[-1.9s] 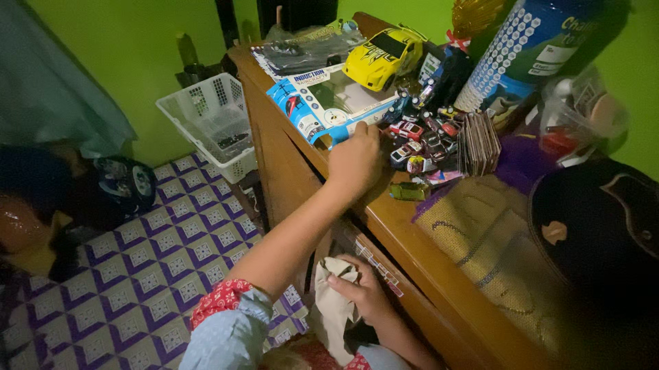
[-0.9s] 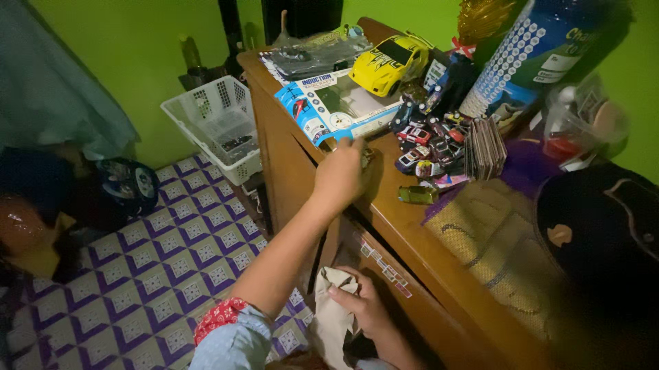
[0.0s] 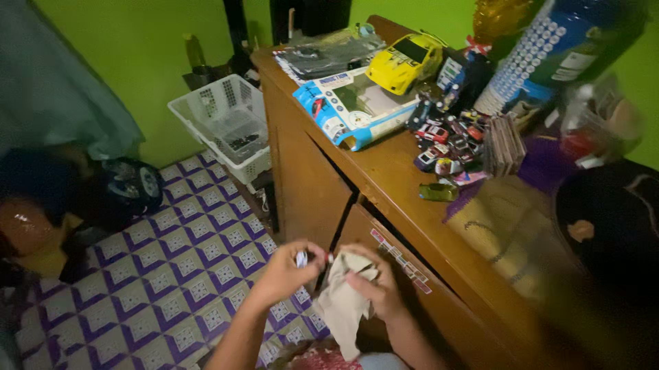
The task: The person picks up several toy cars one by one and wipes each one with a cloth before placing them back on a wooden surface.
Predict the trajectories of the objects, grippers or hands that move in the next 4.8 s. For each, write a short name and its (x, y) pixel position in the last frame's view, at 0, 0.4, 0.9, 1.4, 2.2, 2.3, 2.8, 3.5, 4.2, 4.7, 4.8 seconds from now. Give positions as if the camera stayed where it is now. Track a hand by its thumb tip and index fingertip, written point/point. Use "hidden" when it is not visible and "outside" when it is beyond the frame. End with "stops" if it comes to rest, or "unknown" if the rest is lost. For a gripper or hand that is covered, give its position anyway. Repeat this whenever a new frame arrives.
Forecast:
beige cloth: (344, 298) (322, 311) (309, 307) (314, 307) (353, 320) (359, 320) (367, 305) (298, 320) (257, 336) (275, 330) (282, 331)
red, white and black toy car: (308, 258) (286, 277) (281, 268) (292, 257) (340, 265) (346, 271) (338, 275) (262, 302) (221, 338) (234, 300) (250, 291)
left hand: (321, 265)/(323, 262) (303, 283)/(307, 272) (285, 270)/(287, 259) (301, 258)/(301, 237) (348, 267)/(355, 257) (352, 272)/(361, 263) (345, 277)/(354, 266) (254, 293)/(264, 277) (214, 335)/(223, 315) (242, 296)/(245, 280) (257, 292)/(262, 276)
right hand: (352, 278)/(346, 252) (324, 296)/(306, 269) (312, 288)/(309, 262) (316, 291)/(311, 267) (356, 303)/(352, 286) (361, 303)/(358, 284) (365, 284)/(363, 270) (289, 312)/(282, 301) (243, 321)/(234, 310) (267, 321)/(261, 306) (273, 322)/(269, 308)

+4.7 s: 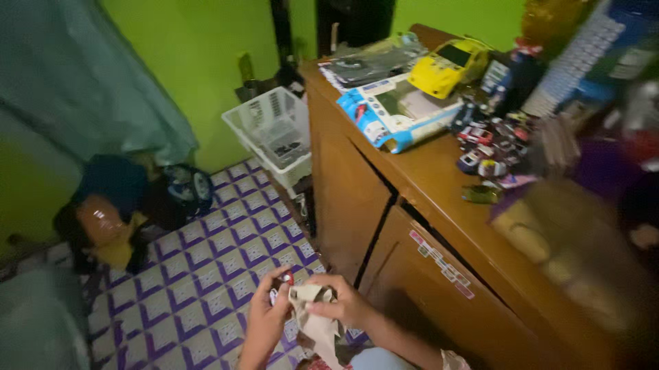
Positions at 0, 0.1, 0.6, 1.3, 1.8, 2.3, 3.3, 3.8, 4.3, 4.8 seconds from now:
beige cloth: (317, 319) (324, 320) (387, 313) (407, 320) (395, 303) (372, 307) (305, 307) (297, 304) (297, 245) (306, 208)
red, white and black toy car: (280, 287) (295, 280) (362, 284) (393, 275) (367, 282) (346, 275) (252, 298) (226, 300) (246, 225) (273, 160)
left hand: (288, 284)/(290, 269) (301, 282)/(305, 268) (373, 286)/(381, 279) (400, 278)/(411, 267) (371, 278)/(383, 270) (347, 264)/(357, 254) (242, 280)/(263, 272) (212, 290)/(229, 280) (239, 215)/(248, 215) (266, 146)/(276, 148)
right hand: (310, 309)/(305, 294) (316, 310)/(312, 297) (391, 292)/(391, 279) (407, 307)/(404, 290) (395, 281)/(390, 271) (365, 293)/(360, 284) (306, 280)/(303, 270) (302, 277)/(298, 271) (299, 223)/(297, 224) (308, 194)/(307, 196)

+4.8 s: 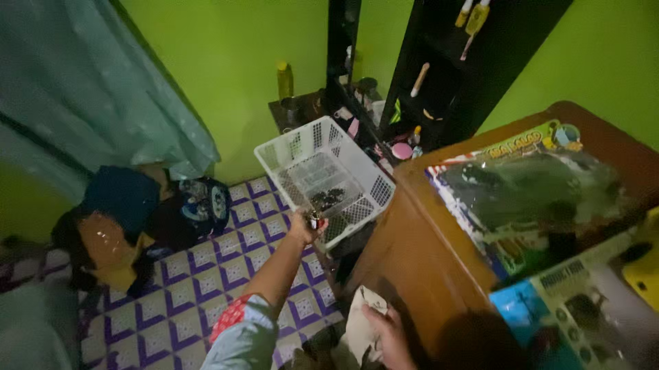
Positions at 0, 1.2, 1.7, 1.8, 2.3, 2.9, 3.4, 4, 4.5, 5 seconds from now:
beige cloth: (362, 324) outside outside outside outside outside outside outside outside outside
left hand: (308, 203)/(320, 206) (270, 354)/(280, 354) outside outside outside outside outside outside outside outside
right hand: (368, 306)/(363, 301) outside outside outside outside outside outside outside outside outside

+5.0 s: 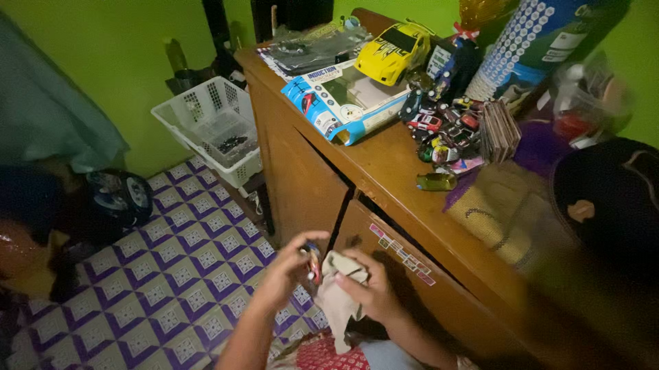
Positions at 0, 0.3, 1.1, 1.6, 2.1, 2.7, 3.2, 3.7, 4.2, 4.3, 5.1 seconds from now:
beige cloth: (340, 295) (332, 300) (334, 299) (339, 293) (341, 295) (346, 301) (351, 298) (353, 297) (357, 307) (357, 306) (364, 312)
blue, white and red toy car: (313, 263) (310, 279) (326, 256) (317, 262) (315, 249) (319, 251) (331, 262) (331, 262) (337, 264) (338, 266) (326, 287)
left hand: (310, 254)/(326, 238) (311, 253)/(324, 249) (309, 249)/(331, 236) (324, 266)/(330, 250) (317, 255)/(322, 254) (325, 259)/(316, 238) (334, 270)/(335, 245) (334, 272)/(334, 245) (339, 269)/(336, 255) (340, 273)/(339, 260) (332, 292)/(335, 275)
right hand: (338, 279)/(333, 264) (326, 285)/(325, 270) (330, 282)/(328, 247) (340, 275)/(340, 248) (341, 276)/(338, 261) (343, 284)/(338, 265) (352, 278)/(348, 265) (350, 281)/(346, 267) (354, 286)/(353, 279) (353, 286)/(355, 281) (359, 298)/(346, 273)

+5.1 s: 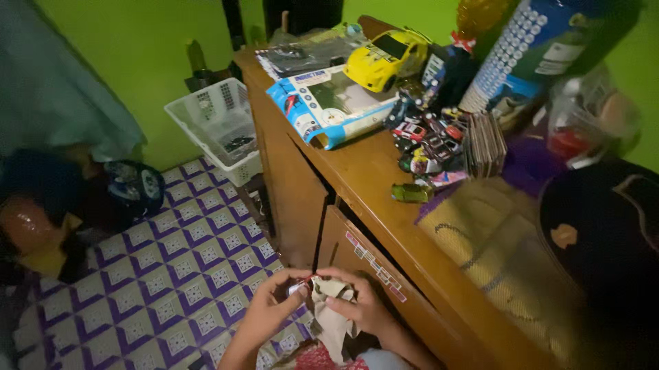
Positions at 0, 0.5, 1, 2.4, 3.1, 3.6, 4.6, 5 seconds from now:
beige cloth: (333, 317) (328, 316) (326, 314) (327, 311) (327, 311) (323, 311) (316, 315) (305, 315)
blue, white and red toy car: (300, 288) (294, 276) (298, 268) (305, 282) (304, 287) (301, 282) (296, 286) (287, 277)
left hand: (304, 293)/(309, 277) (294, 278)/(291, 258) (305, 279)/(294, 252) (307, 294)/(310, 264) (293, 282)/(305, 272) (294, 283)/(297, 264) (295, 300)/(295, 282) (281, 290)/(282, 271)
right hand: (329, 302)/(319, 276) (324, 301)/(317, 280) (323, 297)/(321, 271) (328, 291)/(319, 268) (328, 292)/(323, 274) (322, 291)/(320, 280) (316, 295)/(313, 284) (300, 297)/(296, 287)

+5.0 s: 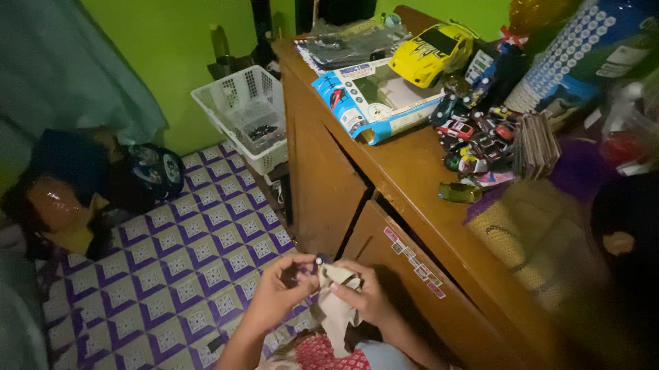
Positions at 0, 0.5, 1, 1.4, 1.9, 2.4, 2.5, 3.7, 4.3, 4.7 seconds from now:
beige cloth: (338, 306) (333, 306) (335, 310) (339, 307) (348, 298) (341, 303) (344, 300) (335, 315) (340, 308) (348, 304)
blue, white and red toy car: (320, 267) (313, 268) (313, 278) (326, 261) (327, 268) (323, 262) (324, 262) (320, 258) (328, 263) (335, 220)
left hand: (315, 280)/(315, 262) (309, 285)/(309, 264) (306, 288)/(309, 269) (319, 271)/(321, 250) (322, 284)/(325, 260) (321, 278)/(323, 252) (322, 281)/(324, 255) (312, 265)/(317, 247) (320, 268)/(328, 253) (323, 218)/(329, 201)
right hand: (333, 288)/(328, 278) (330, 286)/(327, 274) (334, 288)/(330, 275) (338, 286)/(337, 273) (350, 274)/(347, 259) (336, 284)/(334, 270) (340, 281)/(338, 269) (336, 284)/(327, 274) (352, 273)/(339, 262) (348, 278)/(344, 265)

